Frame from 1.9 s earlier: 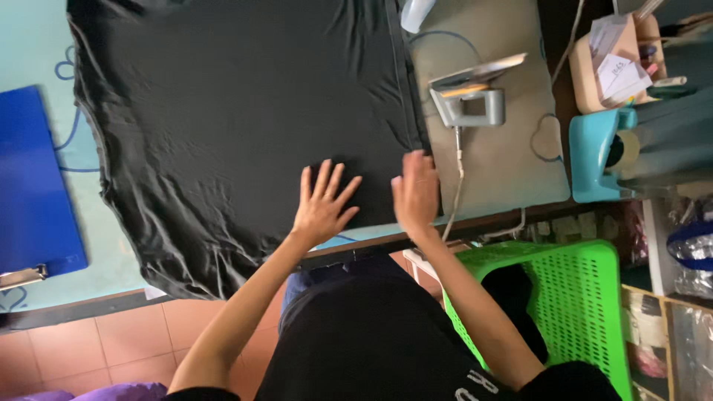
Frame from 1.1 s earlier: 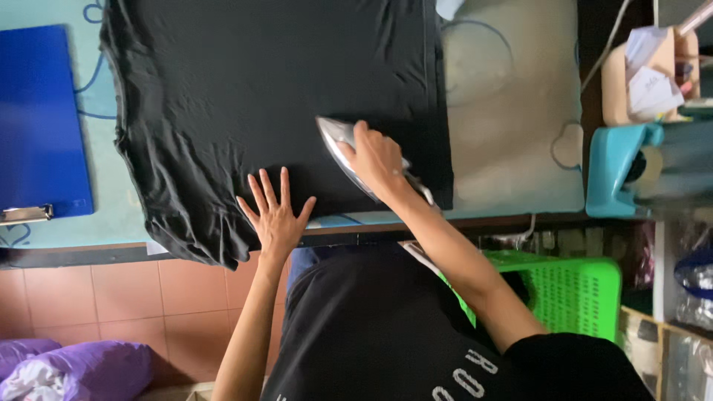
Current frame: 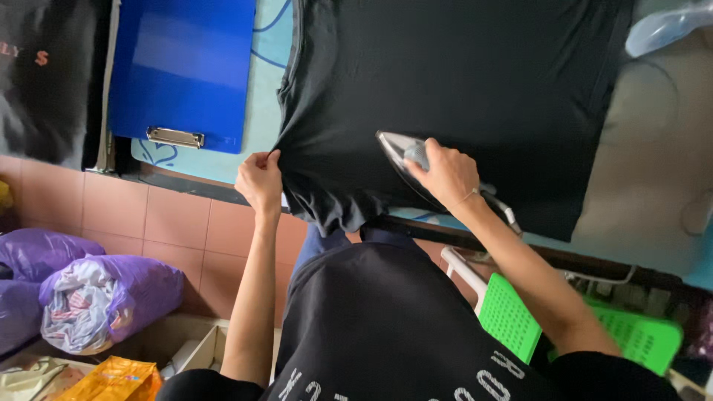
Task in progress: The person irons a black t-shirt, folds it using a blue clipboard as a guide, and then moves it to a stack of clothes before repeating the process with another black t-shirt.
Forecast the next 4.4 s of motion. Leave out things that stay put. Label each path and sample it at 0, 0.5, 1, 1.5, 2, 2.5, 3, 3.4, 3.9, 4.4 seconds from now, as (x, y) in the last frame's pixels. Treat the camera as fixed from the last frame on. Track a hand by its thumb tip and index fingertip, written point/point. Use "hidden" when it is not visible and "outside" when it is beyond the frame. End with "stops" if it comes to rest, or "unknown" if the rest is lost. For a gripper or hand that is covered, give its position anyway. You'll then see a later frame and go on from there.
black t-shirt: (451, 89) (439, 80) (440, 69) (447, 66) (455, 71) (453, 77) (453, 77) (453, 77) (453, 77) (448, 93)
grey clothes iron: (418, 167) (414, 132) (348, 129) (395, 104) (330, 64) (547, 161) (503, 168) (648, 153) (681, 135) (681, 135)
left hand: (277, 152)/(272, 159) (289, 109)/(273, 113) (284, 91)/(276, 92) (306, 74)/(290, 72) (293, 68)/(288, 72) (320, 83)/(306, 58) (428, 185)/(422, 146) (425, 159)/(426, 127) (312, 152)/(276, 148) (284, 148)/(273, 164)
right hand: (409, 163)/(432, 158) (403, 120)/(430, 119) (332, 128)/(353, 118) (388, 79)/(416, 91) (316, 44)/(340, 48) (563, 138)/(578, 153) (505, 155)/(522, 167) (665, 141)/(673, 163) (634, 166)/(649, 171) (583, 176)/(582, 192)

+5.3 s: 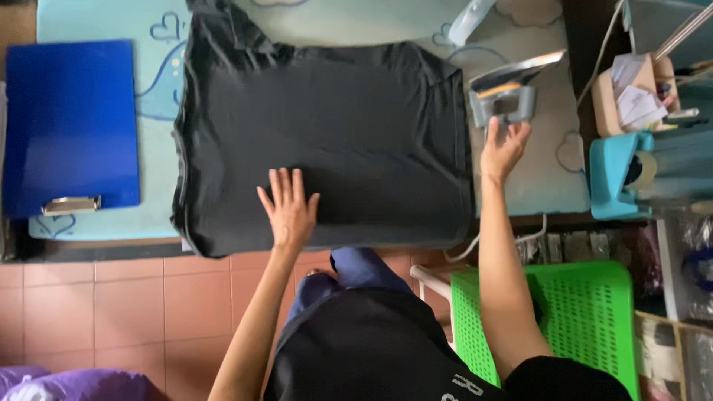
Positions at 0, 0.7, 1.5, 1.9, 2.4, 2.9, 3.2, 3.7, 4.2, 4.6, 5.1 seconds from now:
grey clothes iron: (507, 92) (312, 163) (403, 140) (379, 159) (451, 148) (442, 93) (412, 93) (374, 76) (452, 83) (328, 179) (414, 161)
left hand: (319, 194)/(297, 170) (207, 138)/(180, 120) (238, 143)/(205, 118) (314, 163)/(299, 133) (385, 88)/(397, 69) (426, 42)/(419, 45) (353, 102)/(348, 81) (298, 76)/(283, 54) (294, 77)/(283, 52) (254, 168)/(232, 144) (221, 187)/(195, 160)
right hand: (493, 119)/(520, 119) (291, 176)/(306, 164) (404, 122)/(424, 134) (376, 149)/(396, 161) (449, 140)/(472, 151) (440, 71)/(455, 84) (402, 98)/(421, 102) (359, 84)/(375, 75) (443, 61)/(463, 69) (315, 183)/(334, 184) (410, 144)/(432, 150)

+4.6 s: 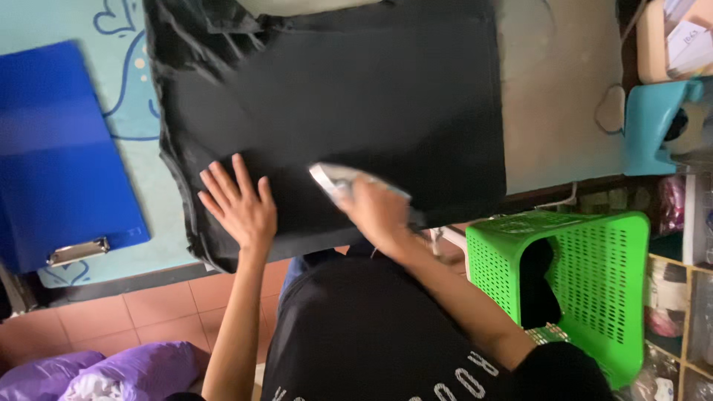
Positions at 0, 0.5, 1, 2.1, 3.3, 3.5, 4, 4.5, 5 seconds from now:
grey clothes iron: (354, 192) (444, 155) (354, 81) outside outside outside outside outside outside
left hand: (265, 180)/(236, 158) (234, 206)/(201, 187) (226, 125)/(194, 97) (230, 8)/outside (179, 84)/(173, 94) (180, 90)/(179, 98) (180, 92)/(182, 101) (169, 93)/(177, 103) (170, 91)/(180, 100)
right hand: (341, 199)/(360, 194) (440, 136)/(463, 138) (343, 57)/(374, 57) outside/(291, 1) outside (173, 2)/outside (189, 9)/outside outside outside

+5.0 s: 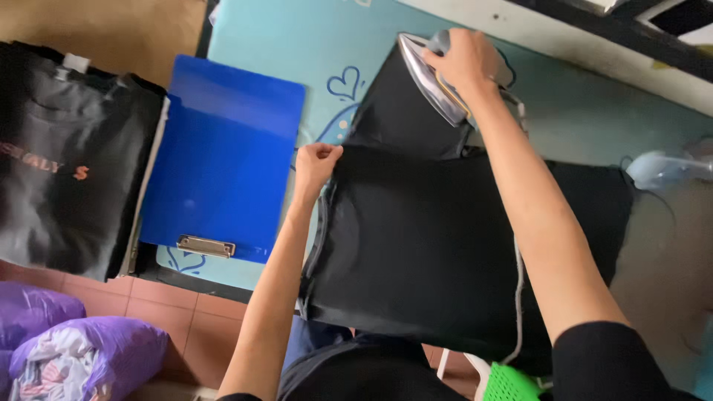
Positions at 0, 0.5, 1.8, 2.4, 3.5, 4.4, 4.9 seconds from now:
black t-shirt: (462, 245) (469, 242) (466, 254) (466, 254) (466, 254) (470, 264) (464, 266)
grey clothes iron: (438, 77) (380, 246) (634, 323) (672, 311) (666, 307) stops
blue clipboard: (225, 157) (225, 157) (225, 157) (225, 157) (253, 140) (406, 255) (404, 245)
left hand: (341, 147)/(340, 155) (337, 165)/(327, 172) (452, 299)/(435, 268) (357, 289)/(338, 272) (236, 216)/(225, 212) (304, 282)/(295, 283) (305, 283)/(295, 280)
right hand: (423, 48)/(452, 49) (370, 232)/(392, 238) (642, 299)/(654, 314) (662, 317)/(687, 334) (385, 267)/(384, 257) (393, 297)/(403, 251) (383, 291)/(399, 243)

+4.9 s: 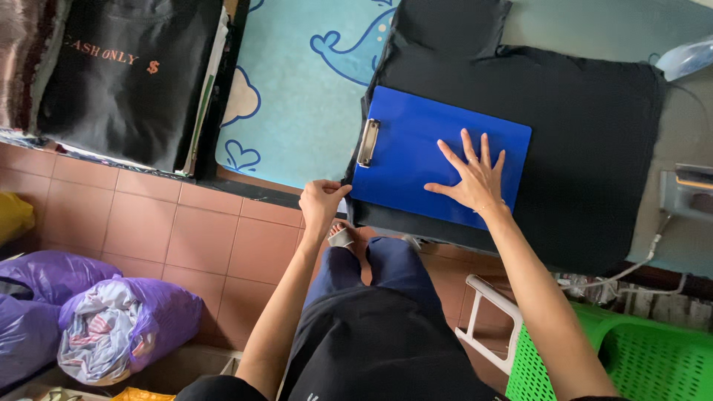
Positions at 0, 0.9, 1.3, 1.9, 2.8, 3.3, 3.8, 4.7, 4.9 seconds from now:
black t-shirt: (507, 145) (494, 155) (500, 181) (520, 148) (497, 140) (516, 132) stops
blue clipboard: (440, 157) (432, 134) stops
left hand: (351, 187)/(340, 189) (363, 230)/(353, 240) (365, 284)/(357, 294) (370, 126)/(361, 138) (445, 163)/(445, 160) (513, 218)/(519, 198) (511, 222)/(521, 191) (545, 240)/(571, 221) (520, 233)/(538, 215)
right hand: (426, 188)/(439, 142) (561, 262)/(601, 255) (569, 279)/(575, 274) (625, 215)/(619, 222) (618, 210)/(609, 218) (506, 212)/(511, 191) (587, 211)/(615, 187) (613, 217)/(627, 206) (594, 211)/(619, 195)

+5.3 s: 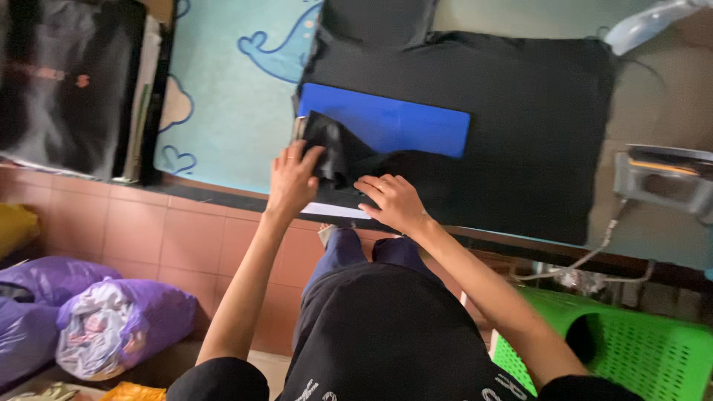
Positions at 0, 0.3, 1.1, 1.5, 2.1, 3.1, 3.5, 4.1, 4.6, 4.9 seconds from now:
black t-shirt: (457, 128) (448, 131) (458, 122) (455, 121) (442, 117) (444, 116) (445, 123) (442, 169) (440, 170) (442, 163)
left hand: (314, 181)/(322, 150) (314, 159)/(314, 158) (342, 92)/(339, 83) (327, 57)/(321, 59) (316, 176)/(311, 173) (347, 131)/(338, 99) (333, 40)/(312, 29) (312, 98)/(302, 95) (318, 142)/(303, 132) (316, 121)/(309, 125)
right hand: (358, 204)/(356, 186) (373, 168)/(371, 166) (393, 122)/(395, 115) (409, 120)/(413, 106) (398, 185)/(389, 184) (452, 119)/(454, 101) (577, 73)/(580, 42) (592, 161)/(599, 144) (571, 220)/(580, 205) (415, 131)/(428, 144)

